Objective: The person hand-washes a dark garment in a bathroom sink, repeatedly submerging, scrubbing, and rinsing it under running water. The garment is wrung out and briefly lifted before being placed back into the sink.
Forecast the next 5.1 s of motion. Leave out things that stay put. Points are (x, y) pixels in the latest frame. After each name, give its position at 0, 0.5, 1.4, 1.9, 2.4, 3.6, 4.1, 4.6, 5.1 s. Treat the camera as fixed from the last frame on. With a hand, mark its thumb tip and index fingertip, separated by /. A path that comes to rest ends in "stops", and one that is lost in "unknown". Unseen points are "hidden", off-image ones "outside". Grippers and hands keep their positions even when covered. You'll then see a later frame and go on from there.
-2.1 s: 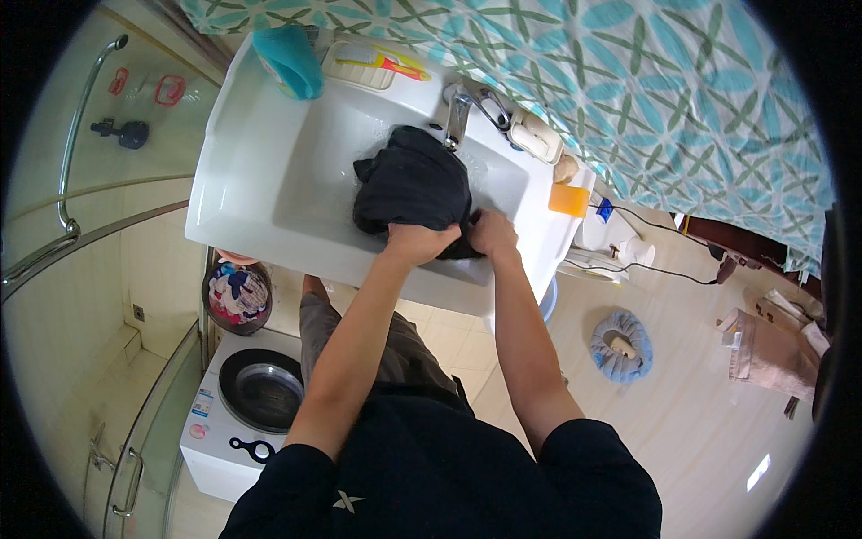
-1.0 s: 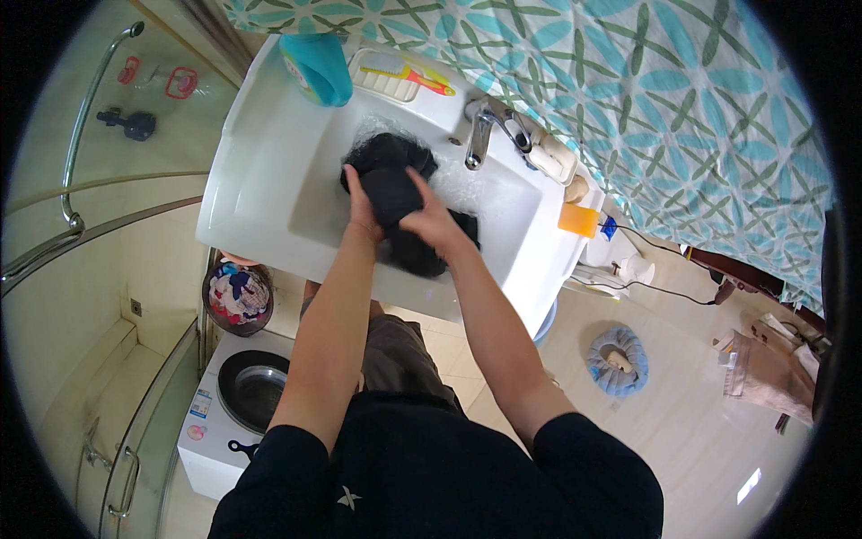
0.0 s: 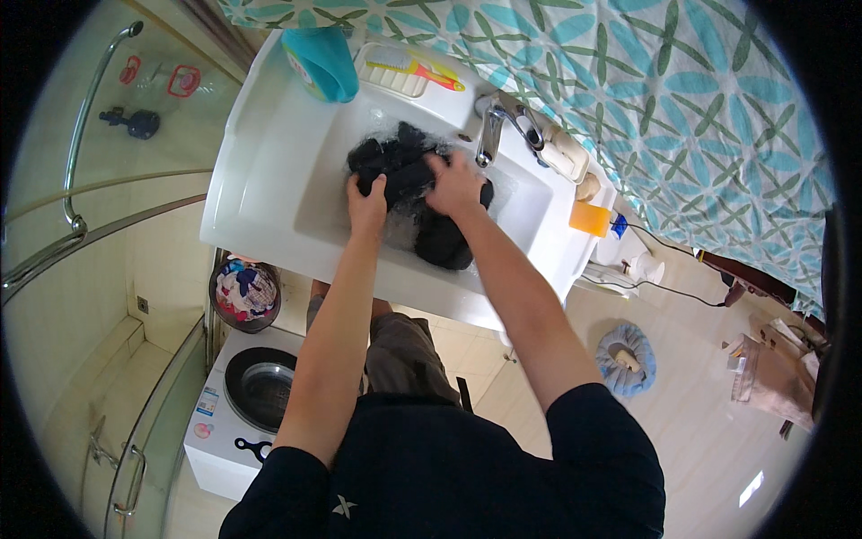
black garment: (411, 185) (400, 188) (423, 177) (436, 166) (423, 182) (413, 180) (424, 184) stops
left hand: (376, 175)/(358, 175) (349, 143)/(401, 143) (411, 183)/(411, 150) (427, 156)/(414, 149) (424, 212)/(430, 175) (393, 156)/(401, 136) (423, 203)/(428, 162) (438, 180)/(419, 163) (372, 135)/(386, 126)
right hand: (419, 202)/(423, 160) (408, 207)/(402, 166) (412, 234)/(440, 189) (429, 170)/(447, 147) (421, 239)/(440, 184) (444, 214)/(453, 189) (413, 237)/(438, 184) (432, 204)/(453, 180) (496, 229)/(492, 214)

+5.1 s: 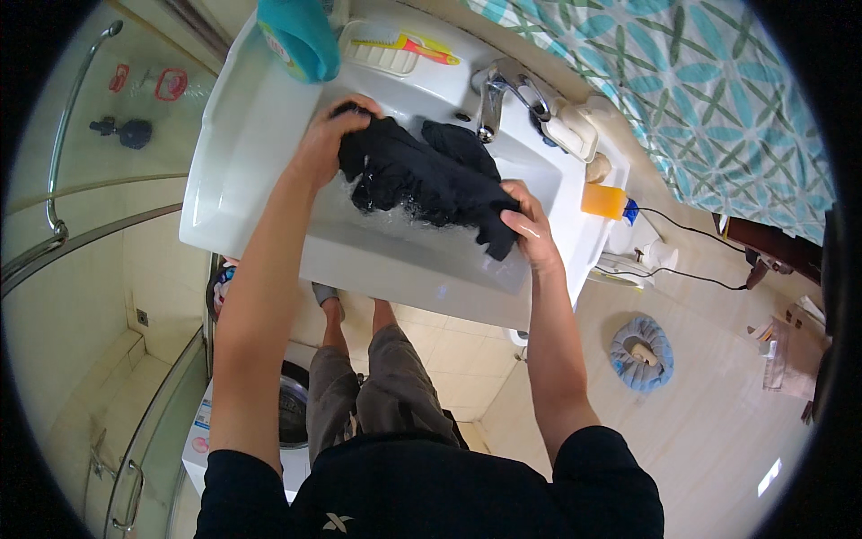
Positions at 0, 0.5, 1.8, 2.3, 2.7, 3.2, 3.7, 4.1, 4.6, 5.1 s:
black garment: (422, 175) (440, 172) (428, 172) (429, 174) (423, 179) (435, 183) (433, 193) (431, 182) (433, 171) (426, 178)
left hand: (360, 118)/(376, 109) (448, 178)/(437, 139) (437, 211)/(439, 164) (446, 156)/(414, 128) (412, 186)/(419, 154) (401, 182)/(400, 150) (394, 176)/(389, 144) (432, 192)/(427, 153) (419, 142)/(419, 127) (428, 201)/(427, 160)
right hand: (503, 215)/(497, 200) (415, 216)/(436, 169) (423, 219)/(434, 172) (459, 168)/(461, 150) (459, 156)/(474, 147) (489, 211)/(486, 180) (458, 228)/(482, 188) (426, 213)/(445, 167) (464, 167)/(462, 157) (428, 220)/(445, 180)

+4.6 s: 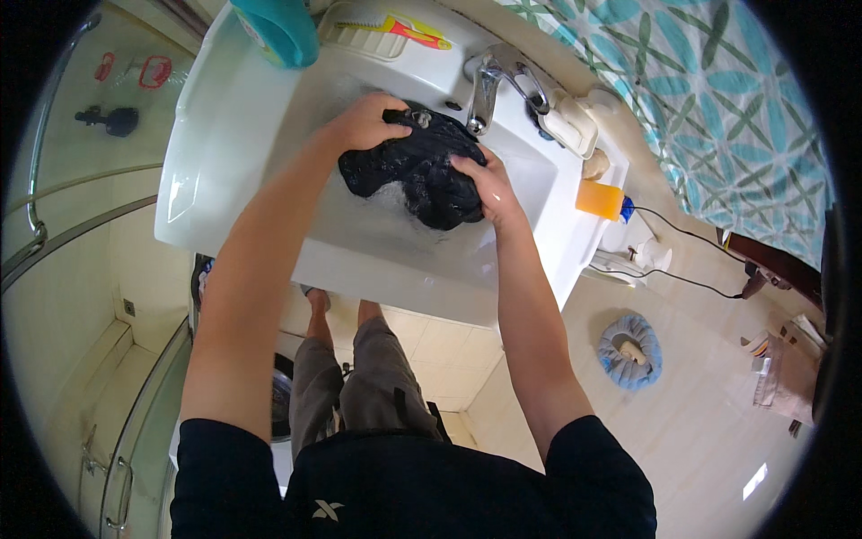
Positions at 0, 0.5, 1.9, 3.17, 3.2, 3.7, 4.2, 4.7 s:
black garment: (420, 162) (412, 169) (418, 160) (420, 204) (421, 204) (416, 192) stops
left hand: (406, 131)/(407, 114) (414, 193)/(414, 149) (417, 159)/(414, 136) (354, 219)/(354, 193) (354, 221)/(353, 194) (339, 222)/(336, 189) (362, 203)/(361, 195) (318, 166)/(324, 154)
right hand: (453, 159)/(451, 148) (414, 213)/(432, 171) (418, 182)/(442, 149) (511, 226)/(503, 218) (518, 227)/(510, 218) (469, 233)/(492, 224) (372, 243)/(403, 211) (490, 217)/(498, 221)

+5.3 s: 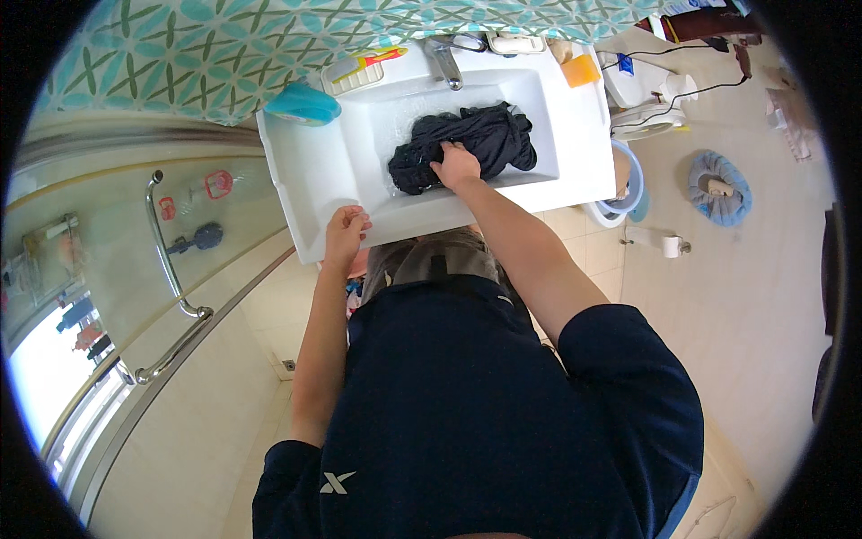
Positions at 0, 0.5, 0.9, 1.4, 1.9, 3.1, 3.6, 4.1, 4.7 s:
black garment: (461, 143) (457, 143) (447, 146) (446, 146) (443, 145) (440, 141) (450, 132) (460, 134) (544, 125)
left hand: (363, 216)/(362, 210) (374, 209)/(373, 202) (399, 201)/(392, 183) (441, 179)/(437, 158) (443, 205)/(446, 203) (404, 198)/(404, 192) (468, 156)/(445, 139) (444, 161)/(431, 141) (384, 37)/(429, 16)
right hand: (436, 161)/(444, 147) (458, 163)/(457, 152) (486, 126)/(479, 125) (503, 122)/(495, 121) (455, 147)/(457, 140) (465, 141)/(465, 130) (497, 103)/(493, 103) (518, 109)/(517, 104) (626, 46)/(608, 29)

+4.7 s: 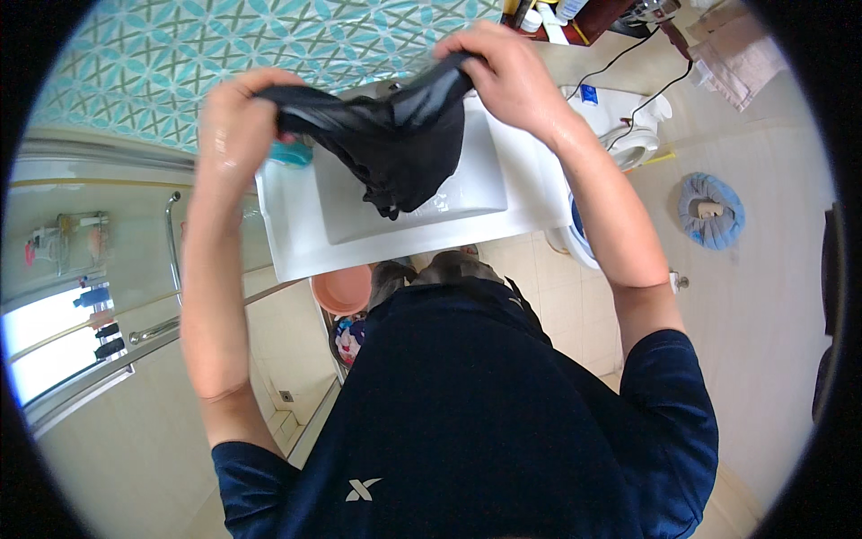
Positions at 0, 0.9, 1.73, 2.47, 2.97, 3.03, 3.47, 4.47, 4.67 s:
black garment: (395, 141) (402, 186) (341, 122) (380, 187) (331, 124) (340, 128) (380, 165) (377, 182) (404, 173)
left hand: (273, 103)/(301, 84) (352, 214)/(357, 205) (186, 55)/(205, 22) (297, 169)/(309, 160) unknown
right hand: (469, 56)/(443, 49) (449, 179)/(439, 176) outside (440, 131)/(424, 126) outside outside (417, 131)/(406, 131) (440, 156)/(408, 150) (425, 155)/(395, 150)

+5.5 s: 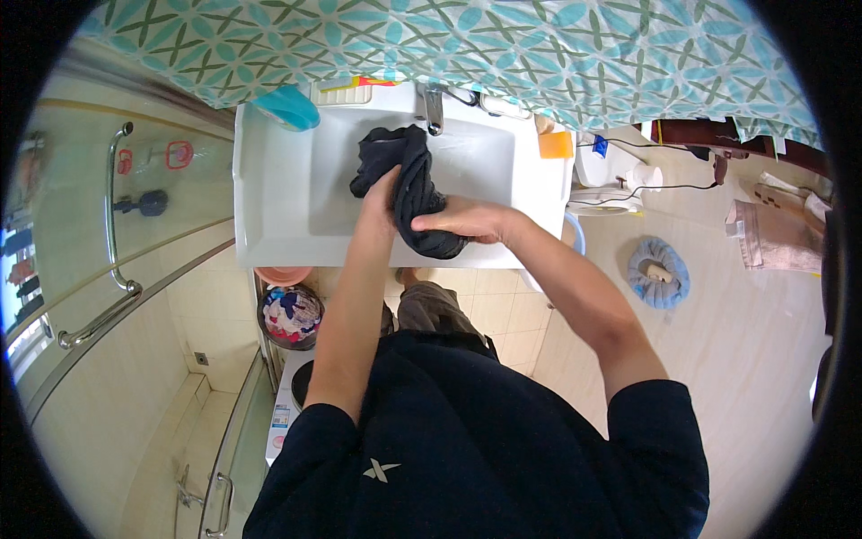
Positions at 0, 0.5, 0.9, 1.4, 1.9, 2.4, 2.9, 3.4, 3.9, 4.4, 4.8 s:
black garment: (409, 189) (402, 178) (400, 204) (422, 189) (422, 194) (416, 203) (403, 184) (404, 201) (417, 219) (430, 221) (432, 220)
left hand: (396, 167)/(414, 168) (413, 174)/(395, 180) (394, 171)/(412, 183) (387, 210)/(418, 182) (361, 192)/(389, 153) (379, 158)/(392, 155) (408, 166)/(385, 151) (395, 166)/(392, 156) (408, 180)/(405, 168) (343, 165)/(387, 178) (358, 210)/(400, 177)
right hand: (412, 224)/(412, 215) (391, 227)/(410, 202) (401, 213)/(391, 229) (462, 182)/(434, 166) (496, 205)/(427, 205) (474, 207)/(418, 236) (402, 243)/(407, 240) (426, 206)/(404, 227) (438, 206)/(419, 215) (435, 191)/(403, 210) (428, 198)/(396, 187)

